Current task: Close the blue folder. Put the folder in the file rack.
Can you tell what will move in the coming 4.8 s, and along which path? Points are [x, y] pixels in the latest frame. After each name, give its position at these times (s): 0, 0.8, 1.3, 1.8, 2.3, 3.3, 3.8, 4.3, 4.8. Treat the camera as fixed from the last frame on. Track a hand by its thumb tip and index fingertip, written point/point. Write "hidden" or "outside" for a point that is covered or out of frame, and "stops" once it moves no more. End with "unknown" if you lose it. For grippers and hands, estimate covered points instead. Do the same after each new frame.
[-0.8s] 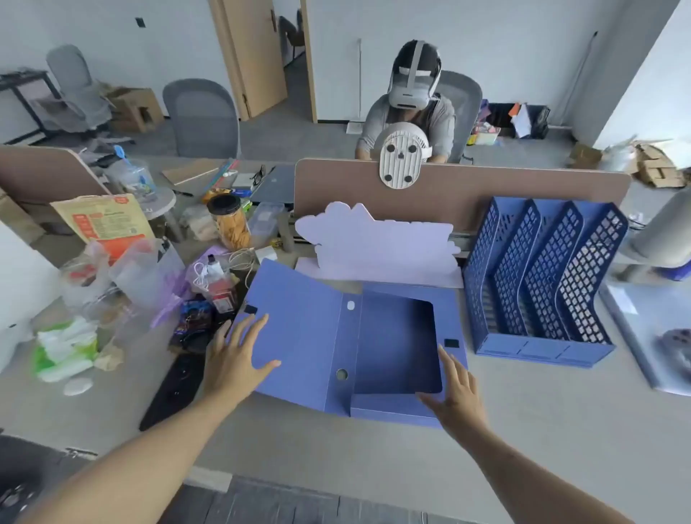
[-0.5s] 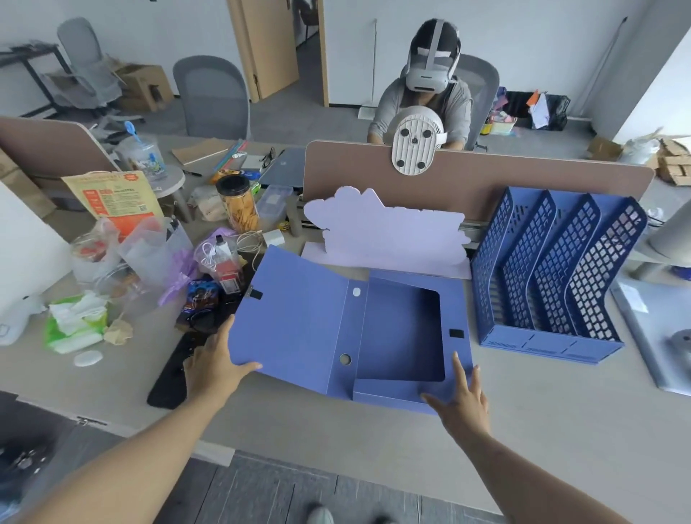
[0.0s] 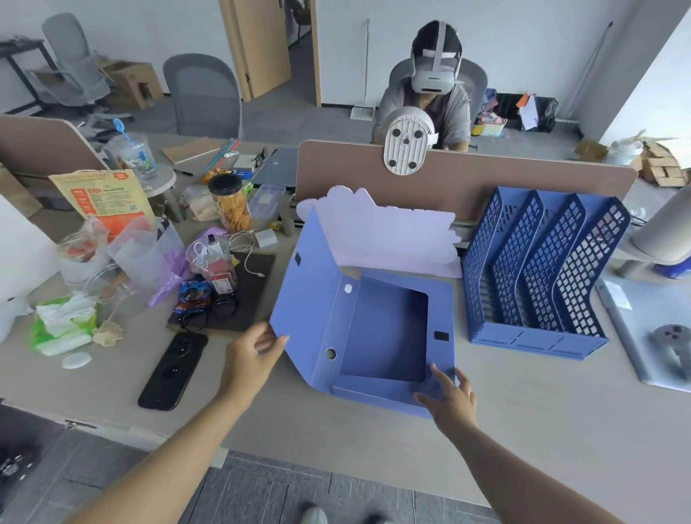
blue box folder: [383, 333] [393, 331] [402, 334] [405, 340] [406, 341] [411, 293] [532, 274] [595, 273] [581, 213]
left hand: [286, 341]/[285, 326] [383, 350]/[345, 309] [399, 370]/[370, 317] [407, 378]/[382, 324] [406, 378]/[380, 320] [390, 337]/[371, 268] [501, 332]/[476, 248] [578, 211]/[541, 238] [612, 166]/[564, 150]
right hand: [417, 392]/[431, 365] [419, 354]/[441, 320] [427, 376]/[449, 344] [438, 389]/[453, 358] [456, 354]/[452, 336] [475, 289]/[481, 294] [603, 248]/[616, 271] [625, 242]/[678, 256] [597, 211]/[639, 209]

